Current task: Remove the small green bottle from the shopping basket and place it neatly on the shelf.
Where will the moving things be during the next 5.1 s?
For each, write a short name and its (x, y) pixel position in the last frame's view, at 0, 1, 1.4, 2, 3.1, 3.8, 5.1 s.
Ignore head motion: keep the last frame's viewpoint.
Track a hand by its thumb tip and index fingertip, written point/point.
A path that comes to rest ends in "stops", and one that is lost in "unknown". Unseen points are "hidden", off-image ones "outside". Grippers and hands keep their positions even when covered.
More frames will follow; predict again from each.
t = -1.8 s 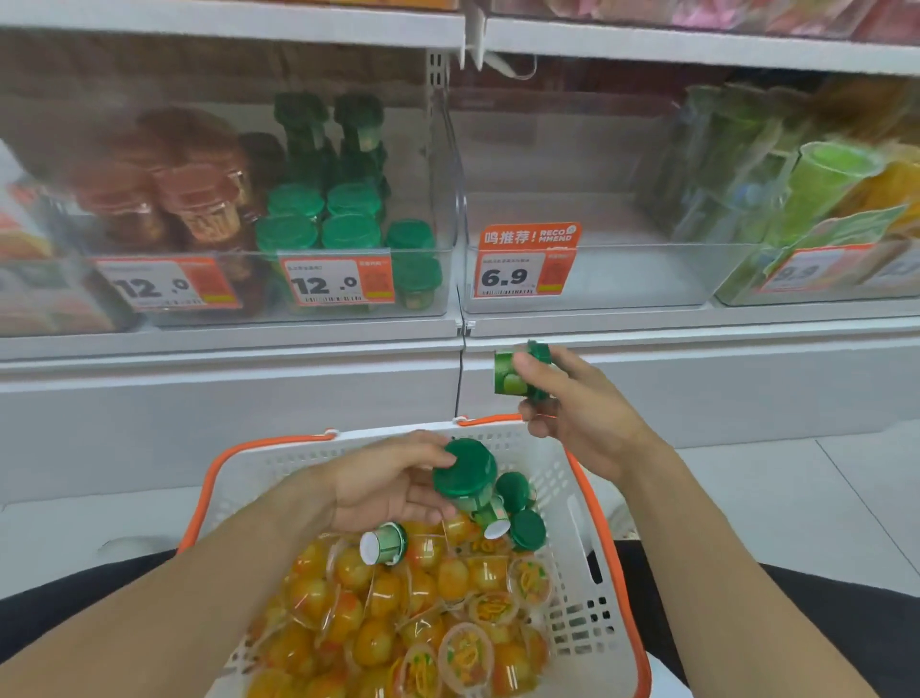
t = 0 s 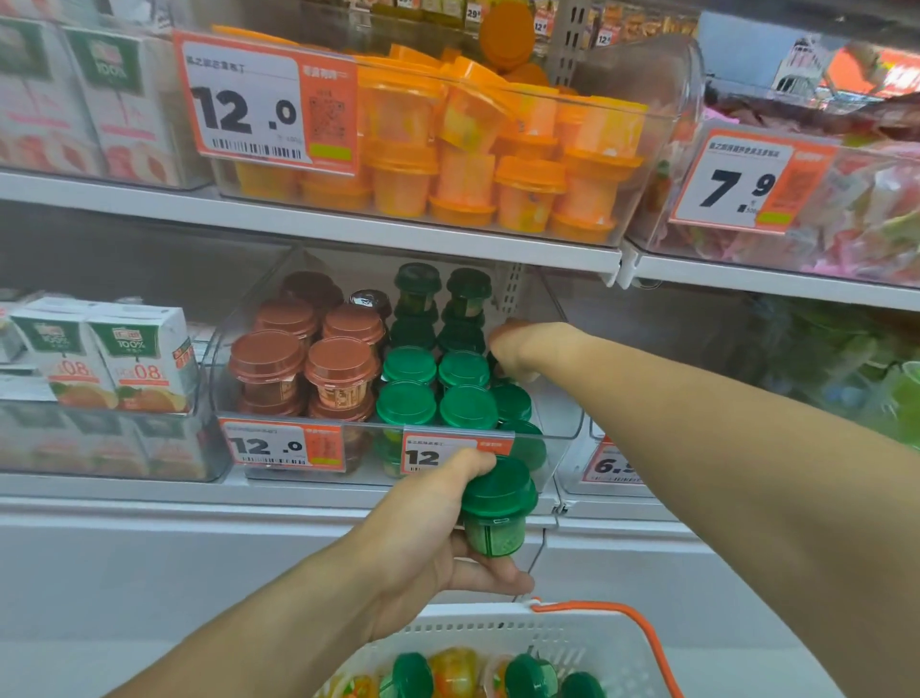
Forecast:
small green bottle: (497, 507) (501, 441) (508, 330) hidden hidden (501, 348) (501, 348)
left hand: (502, 458)/(514, 489) (482, 397)/(506, 434) (477, 426)/(467, 410) (463, 429)/(459, 413) (467, 437)/(465, 429) (531, 696)/outside outside
right hand: (512, 368)/(499, 365) (474, 441)/(459, 403) (499, 333)/(502, 307) (505, 327)/(496, 298) (501, 365)/(493, 356) (568, 640)/(561, 615) outside

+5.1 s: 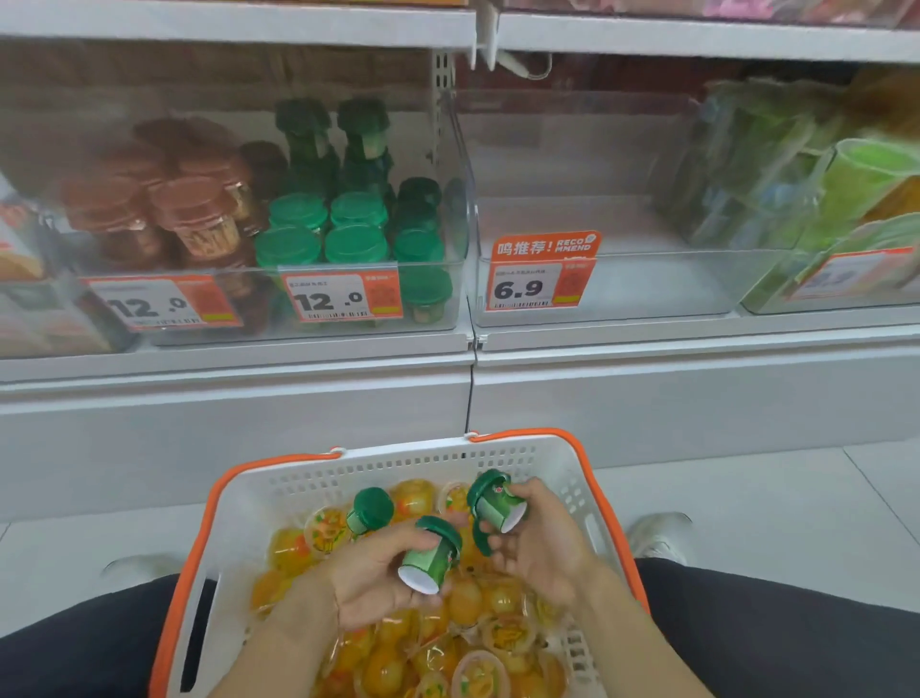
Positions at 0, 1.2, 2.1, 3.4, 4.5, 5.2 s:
small green bottle: (496, 502) (407, 186) (420, 243) stops
small green bottle: (430, 556) (372, 384) (391, 337) hidden (410, 159) (418, 154)
left hand: (451, 555)/(471, 530) (401, 338)/(395, 354) (411, 335)/(393, 280) (361, 287)/(343, 219) (351, 291)/(324, 211) (395, 529)/(382, 482)
right hand: (501, 488)/(473, 503) (384, 205)/(382, 145) (367, 170)/(368, 167) (414, 151)/(403, 109) (414, 158)/(404, 149) (514, 615)/(499, 552)

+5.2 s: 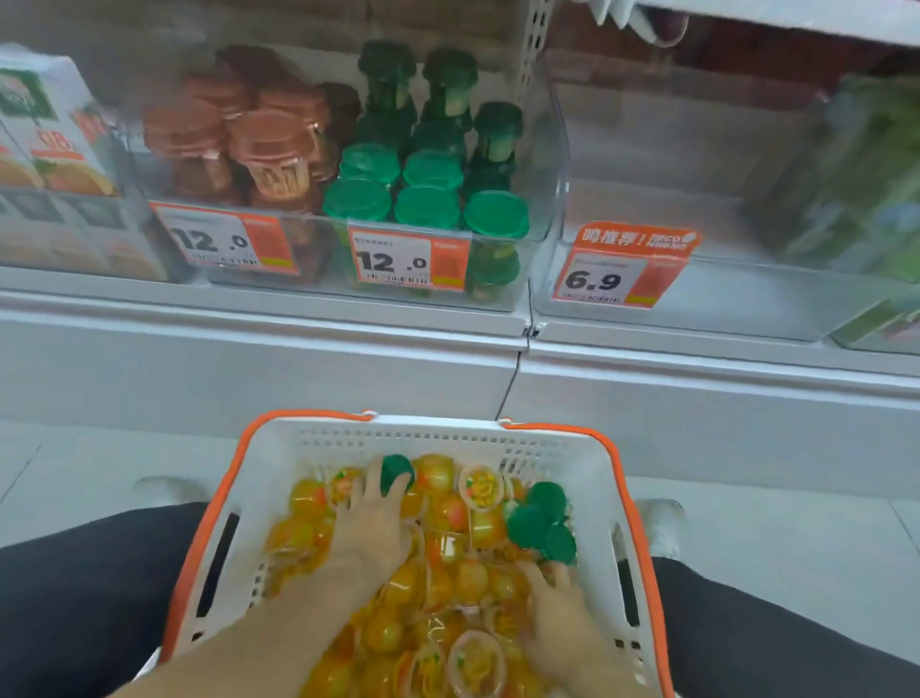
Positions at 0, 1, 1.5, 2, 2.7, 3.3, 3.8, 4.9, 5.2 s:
small green bottle: (394, 474) (434, 526) (395, 251) (413, 242) (390, 231) (401, 241) (387, 219) (489, 173) (485, 174)
small green bottle: (528, 525) (491, 482) (500, 116) (484, 136) (478, 157) (482, 154) hidden hidden hidden
left hand: (413, 511)/(406, 463) (460, 519)/(465, 519) (453, 275)/(423, 238) (472, 265)/(437, 234) (457, 250)/(417, 210) (462, 261)/(421, 217) (457, 233)/(400, 180) (419, 266)/(392, 167) (419, 266)/(389, 168)
right hand: (518, 619)/(510, 553) (471, 492)/(494, 477) (490, 140)/(518, 71) (513, 137)/(492, 104) (500, 151)/(499, 142) (498, 139)/(503, 133) (451, 96)/(455, 110) (517, 182)/(463, 154) (512, 182)/(464, 148)

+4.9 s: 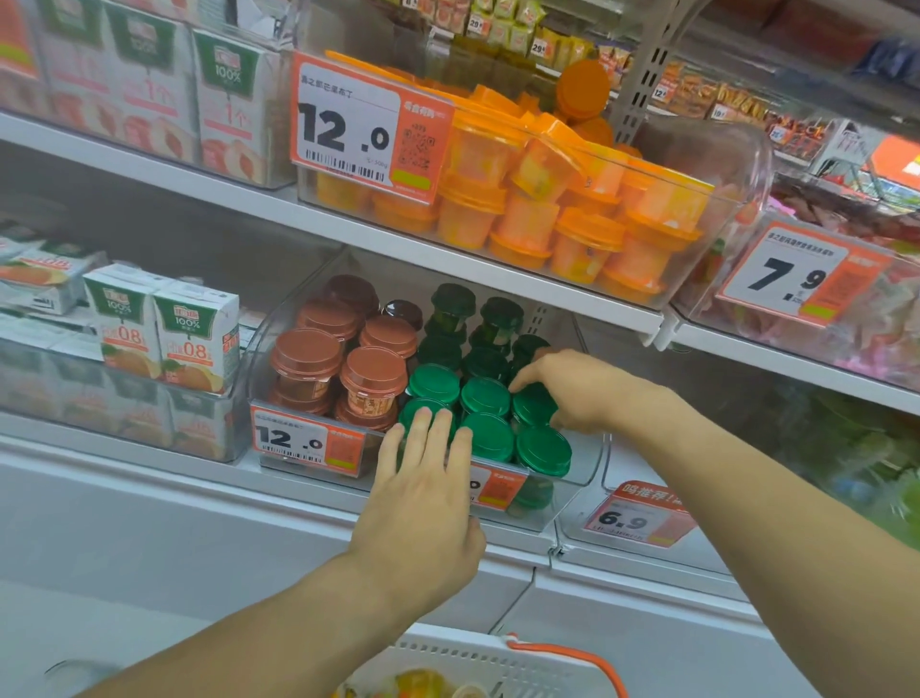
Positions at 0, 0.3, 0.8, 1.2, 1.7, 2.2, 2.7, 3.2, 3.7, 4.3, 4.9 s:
small green bottle: outside outside outside outside outside outside outside outside outside (470, 403) (456, 400)
small green bottle: outside outside outside outside outside outside outside outside outside (582, 524) (517, 404)
left hand: (483, 498)/(469, 407) (482, 498)/(466, 407) (479, 509)/(464, 421) (466, 523)/(451, 443) (462, 513)/(451, 438) outside outside outside outside (496, 442)/(504, 368) (479, 417)/(479, 351)
right hand: (556, 416)/(509, 383) (552, 416)/(511, 378) (555, 415)/(519, 383) (553, 416)/(520, 387) (568, 399)/(541, 377) outside outside outside outside (541, 562)/(556, 459) (492, 420)/(513, 383)

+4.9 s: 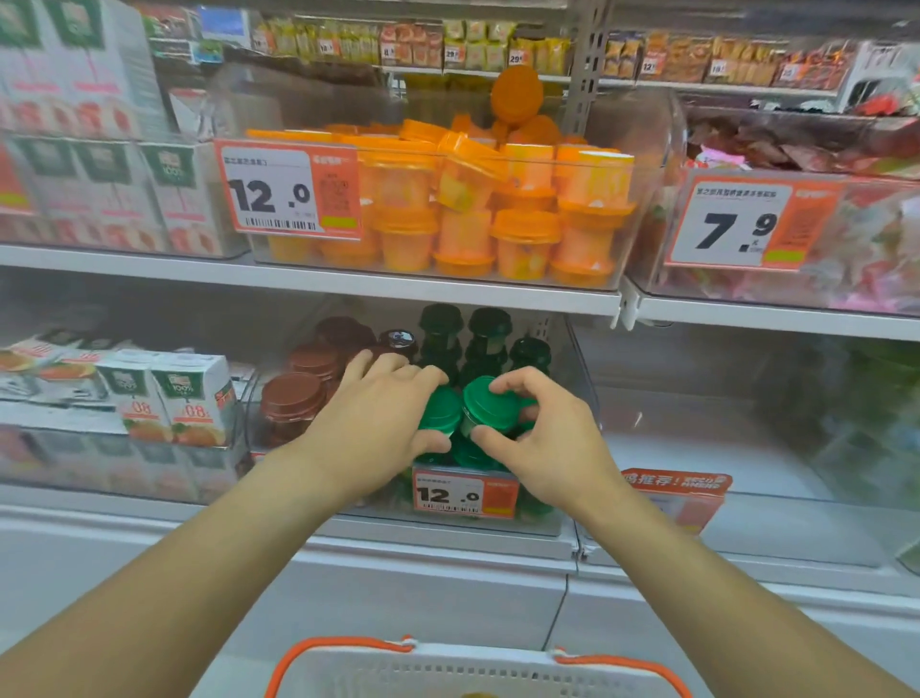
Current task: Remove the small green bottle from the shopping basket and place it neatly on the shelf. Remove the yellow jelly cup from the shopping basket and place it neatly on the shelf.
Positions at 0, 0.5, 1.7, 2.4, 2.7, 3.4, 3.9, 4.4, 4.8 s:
small green bottle: (438, 414) (424, 417) (414, 420) stops
white shopping basket with orange handles: (474, 679) (474, 679) outside outside stops
left hand: (458, 428)/(452, 364) (440, 432)/(439, 370) outside outside outside outside outside outside (693, 642)/(716, 692)
right hand: (472, 428)/(488, 389) (474, 433)/(472, 388) outside outside outside outside outside (727, 695)/outside (838, 670)/(807, 667)

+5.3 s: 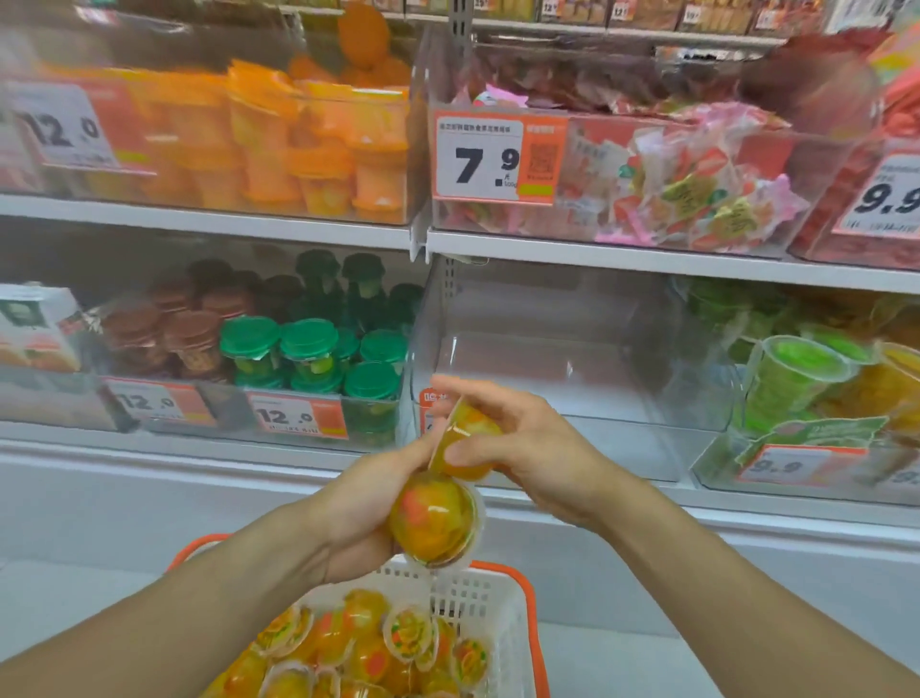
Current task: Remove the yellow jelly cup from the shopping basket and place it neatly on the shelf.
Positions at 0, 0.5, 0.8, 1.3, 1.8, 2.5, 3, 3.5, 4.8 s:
yellow jelly cup: (467, 438) (512, 342) (470, 370) (472, 357) (454, 331) (453, 324) stops
yellow jelly cup: (434, 520) (414, 486) (398, 469) (412, 475) (432, 458) (425, 402) (470, 348) (456, 354) (453, 343)
white shopping basket with orange handles: (367, 640) (367, 640) (367, 640) (367, 640) (367, 640) (367, 640) (367, 640) (367, 640) outside
left hand: (456, 424)/(491, 441) (408, 415)/(450, 432) (411, 409)/(433, 426) (418, 429)/(436, 433) (430, 397)/(449, 424) (449, 425)/(439, 344) (434, 462)/(403, 370) (429, 450)/(400, 370) (397, 667)/(391, 670)
right hand: (442, 459)/(428, 384) (499, 314)/(504, 327) (458, 378)/(482, 372) (445, 357)/(486, 363) (464, 345)/(469, 335) (428, 363)/(413, 375) (467, 352)/(468, 354) (456, 362)/(453, 359) outside

